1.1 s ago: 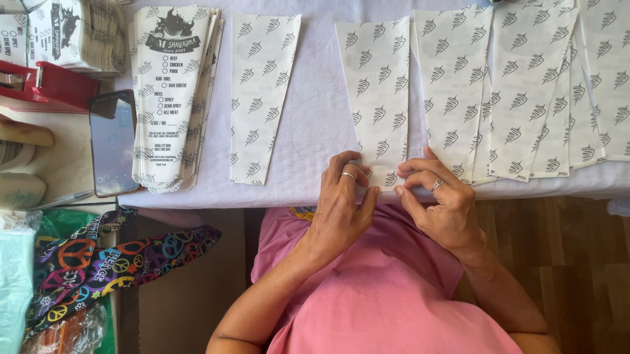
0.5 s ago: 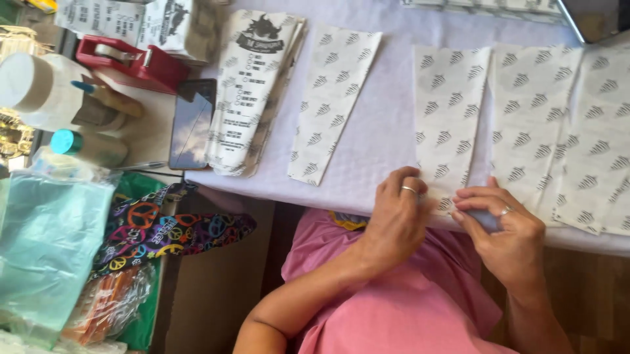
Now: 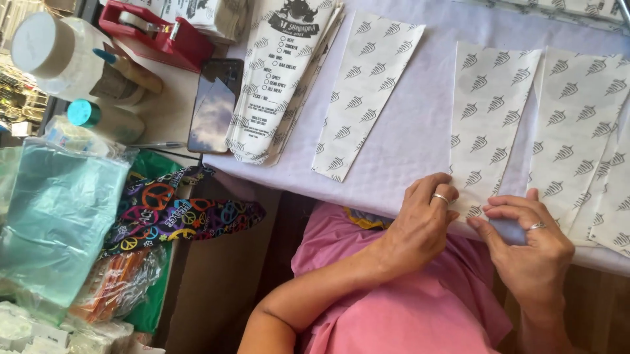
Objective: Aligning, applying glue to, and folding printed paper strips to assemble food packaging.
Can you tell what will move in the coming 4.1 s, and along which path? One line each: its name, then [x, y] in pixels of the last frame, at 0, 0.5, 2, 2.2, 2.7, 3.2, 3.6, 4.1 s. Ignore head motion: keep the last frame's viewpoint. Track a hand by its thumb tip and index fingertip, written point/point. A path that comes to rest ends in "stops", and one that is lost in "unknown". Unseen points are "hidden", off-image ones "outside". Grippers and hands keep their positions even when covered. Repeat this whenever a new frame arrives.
white patterned paper sleeve: [364, 95] [365, 89] [483, 127] [485, 125] [480, 127] [474, 130] [464, 129] [469, 127]
white patterned paper sleeve: [485, 128] [556, 131] stops
left hand: [447, 205]/[455, 194] [377, 158]/[382, 127] [456, 215]/[452, 214] [455, 212]/[448, 213] [456, 211]/[444, 213] [449, 216]/[449, 199] [456, 212]/[454, 198] [466, 214]/[457, 197]
right hand: [477, 211]/[489, 213] [479, 218]/[482, 205] [483, 221]/[485, 219] [485, 217]/[486, 218] [478, 217]/[484, 221] [468, 210]/[483, 205] [475, 216]/[483, 209] [472, 212]/[475, 204]

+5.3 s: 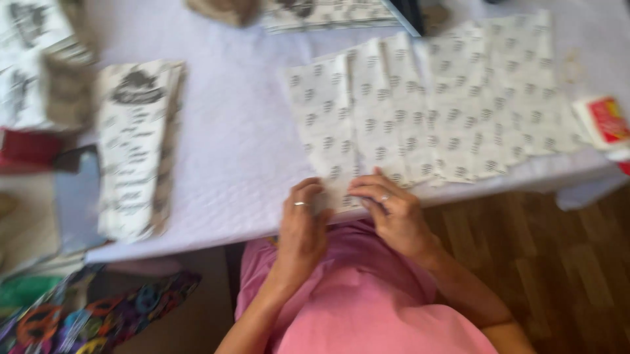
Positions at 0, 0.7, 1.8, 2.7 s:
white patterned paper sleeve: [325, 133] [331, 112] [304, 122] [306, 134]
white patterned paper sleeve: [374, 113] [377, 109] [320, 107] [316, 117]
white patterned paper sleeve: [409, 108] [409, 108] [338, 101] [330, 112]
white patterned paper sleeve: [456, 103] [456, 103] [377, 129] [376, 133]
white patterned paper sleeve: [489, 123] [467, 125] hidden hidden
white patterned paper sleeve: [530, 84] [509, 97] hidden hidden
left hand: [327, 212]/[321, 190] [388, 183]/[351, 138] [400, 191]/[363, 144] [296, 239]/[296, 241]
right hand: [361, 196]/[350, 193] [460, 151]/[487, 115] [384, 146]/[408, 88] [294, 230]/[295, 211]

